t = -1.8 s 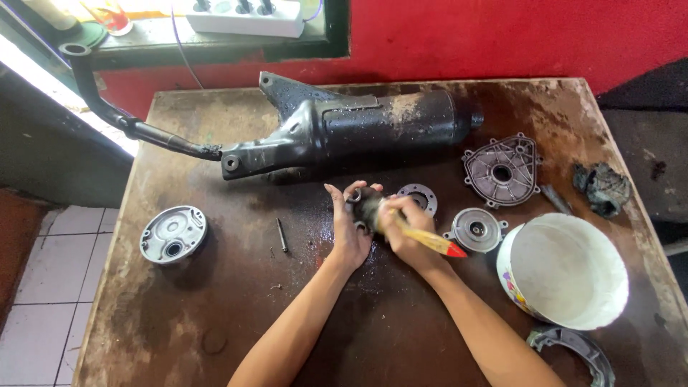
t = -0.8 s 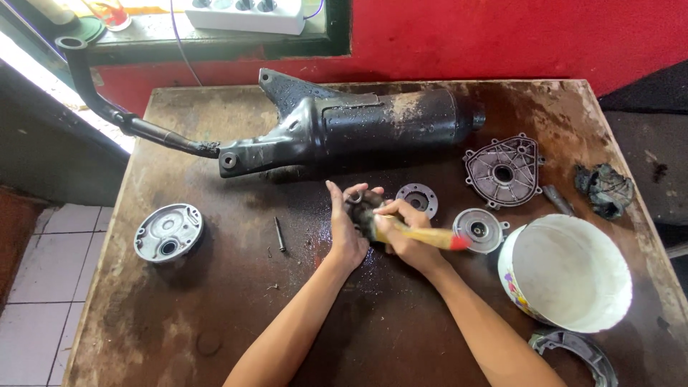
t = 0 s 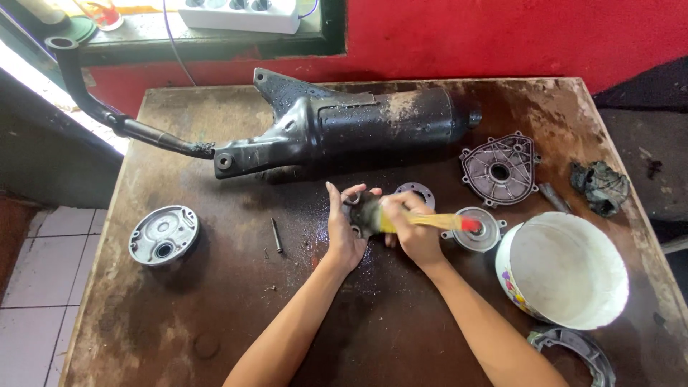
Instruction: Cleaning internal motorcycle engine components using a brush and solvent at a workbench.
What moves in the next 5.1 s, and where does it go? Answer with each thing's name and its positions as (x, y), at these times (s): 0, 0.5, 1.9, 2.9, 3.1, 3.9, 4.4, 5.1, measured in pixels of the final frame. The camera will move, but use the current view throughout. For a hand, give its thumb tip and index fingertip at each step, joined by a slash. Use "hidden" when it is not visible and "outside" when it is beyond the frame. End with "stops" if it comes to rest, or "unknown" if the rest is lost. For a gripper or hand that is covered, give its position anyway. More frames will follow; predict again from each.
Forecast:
paintbrush with red-tipped wooden handle: (415, 219) (417, 220) (413, 221) (417, 222) (411, 235) (414, 222) (415, 223) (414, 235)
right hand: (381, 213)/(376, 218) (384, 211)/(377, 210) (379, 215)/(376, 213) (384, 212)/(393, 208) (384, 215)/(390, 213) stops

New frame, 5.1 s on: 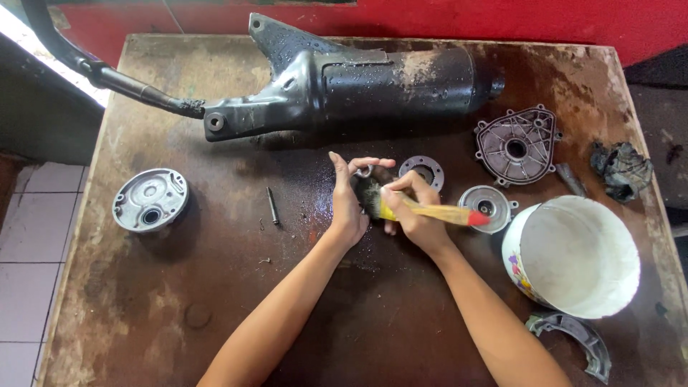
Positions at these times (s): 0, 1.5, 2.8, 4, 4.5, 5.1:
paintbrush with red-tipped wooden handle: (421, 211) (419, 201) (428, 194) (415, 204) (599, 250) (425, 185)
left hand: (331, 156)/(377, 163) (322, 153)/(372, 158) (323, 156)/(371, 161) (324, 152)/(371, 161) (334, 149)/(385, 164) (348, 155)/(384, 152)
right hand: (389, 192)/(394, 189) (381, 191)/(385, 187) (389, 184)/(391, 184) (390, 193)/(390, 191) (573, 238)/(577, 241) (398, 160)/(401, 159)

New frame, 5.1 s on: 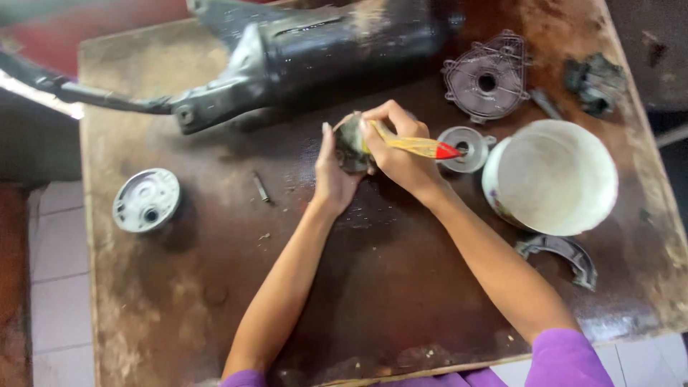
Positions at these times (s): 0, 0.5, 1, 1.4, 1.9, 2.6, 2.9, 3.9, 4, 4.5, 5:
paintbrush with red-tipped wooden handle: (398, 143) (384, 150) (390, 146) (393, 173) (398, 163) (392, 172) (397, 160) (388, 174) (394, 158) (398, 150) (402, 150)
small notched metal ramp plate: (353, 144) (342, 150) (349, 149) (350, 160) (348, 157) (345, 157) (348, 157) (345, 154) stops
left hand: (318, 125)/(356, 116) (301, 130)/(353, 125) (308, 133)/(357, 130) (309, 132)/(353, 129) (315, 133)/(355, 126) (313, 136)/(352, 133) (309, 133)/(350, 127) (316, 133)/(345, 128) (319, 134)/(350, 128) (313, 133)/(355, 128) (312, 134)/(353, 127)
right hand: (366, 122)/(369, 120) (354, 132)/(356, 133) (359, 124)/(359, 124) (354, 174)/(351, 172) (357, 156)/(355, 157) (361, 154)/(364, 151) (358, 159)/(360, 158) (348, 173)/(346, 162) (359, 137)/(362, 126) (364, 135)/(363, 129) (373, 131)/(372, 128)

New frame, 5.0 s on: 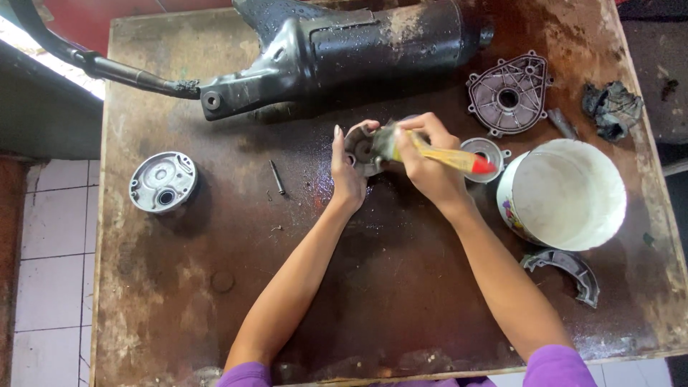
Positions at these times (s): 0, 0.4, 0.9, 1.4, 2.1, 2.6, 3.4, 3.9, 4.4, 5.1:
paintbrush with red-tipped wooden handle: (428, 153) (410, 176) (411, 180) (413, 174) (421, 174) (420, 177) (415, 170) (418, 174) (421, 159) (420, 168)
small notched metal ramp plate: (365, 151) (369, 155) (371, 154) (369, 152) (361, 148) (373, 140) (364, 134) (365, 142) (371, 141) (360, 137)
left hand: (336, 129)/(376, 126) (335, 131)/(375, 131) (332, 132)/(374, 131) (328, 133)/(370, 126) (321, 132)/(360, 115) (354, 125)/(358, 138) (337, 120)/(361, 105) (344, 121)/(366, 104) (356, 125)/(371, 103) (336, 119)/(355, 103)
right hand: (401, 131)/(400, 128) (377, 165)/(382, 157) (379, 166)/(380, 157) (380, 161)/(383, 156) (392, 154)/(396, 152) (396, 151)/(402, 149) (386, 147)/(391, 142) (391, 154)/(390, 154) (404, 132)/(412, 126) (398, 143)/(400, 141)

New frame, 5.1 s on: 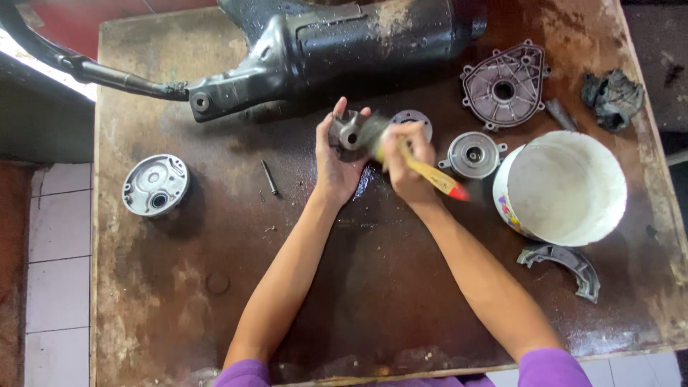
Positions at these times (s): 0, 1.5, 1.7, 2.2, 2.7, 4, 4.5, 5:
paintbrush with red-tipped wooden handle: (413, 163) (414, 159) (404, 166) (414, 160) (420, 157) (406, 182) (400, 183) (406, 166)
small notched metal ramp plate: (351, 133) (357, 142) (357, 140) (361, 142) (354, 143) (349, 143) (363, 145) (356, 144)
left hand: (326, 116)/(346, 98) (330, 118)/(362, 106) (331, 118)/(362, 105) (337, 119)/(367, 107) (325, 118)/(357, 107) (304, 122)/(347, 101) (323, 121)/(368, 106) (319, 116)/(366, 103)
right hand: (390, 138)/(391, 137) (394, 133)/(398, 129) (380, 142)/(385, 140) (393, 133)/(396, 133) (402, 127)/(401, 127) (375, 158)/(381, 157) (367, 164)/(371, 156) (379, 145)/(381, 142)

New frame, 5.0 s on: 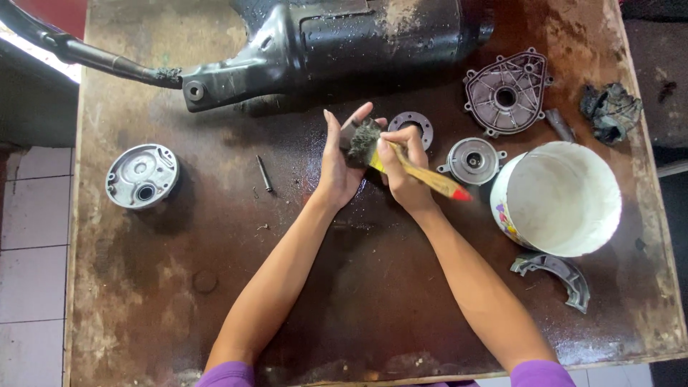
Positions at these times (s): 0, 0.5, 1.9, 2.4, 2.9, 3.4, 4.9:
paintbrush with red-tipped wooden handle: (409, 168) (415, 171) (405, 182) (406, 177) (403, 179) (409, 174) (416, 164)
left hand: (324, 112)/(371, 103) (307, 117)/(351, 102) (324, 113)/(367, 99) (315, 114)/(362, 101) (312, 112)/(364, 104) (312, 112)/(355, 109) (336, 115)/(375, 120)
right hand: (383, 146)/(385, 142) (388, 147)/(391, 149) (372, 162)/(381, 152) (376, 157)/(383, 158) (371, 164)/(374, 158) (379, 153)/(385, 152) (395, 136)/(401, 133)

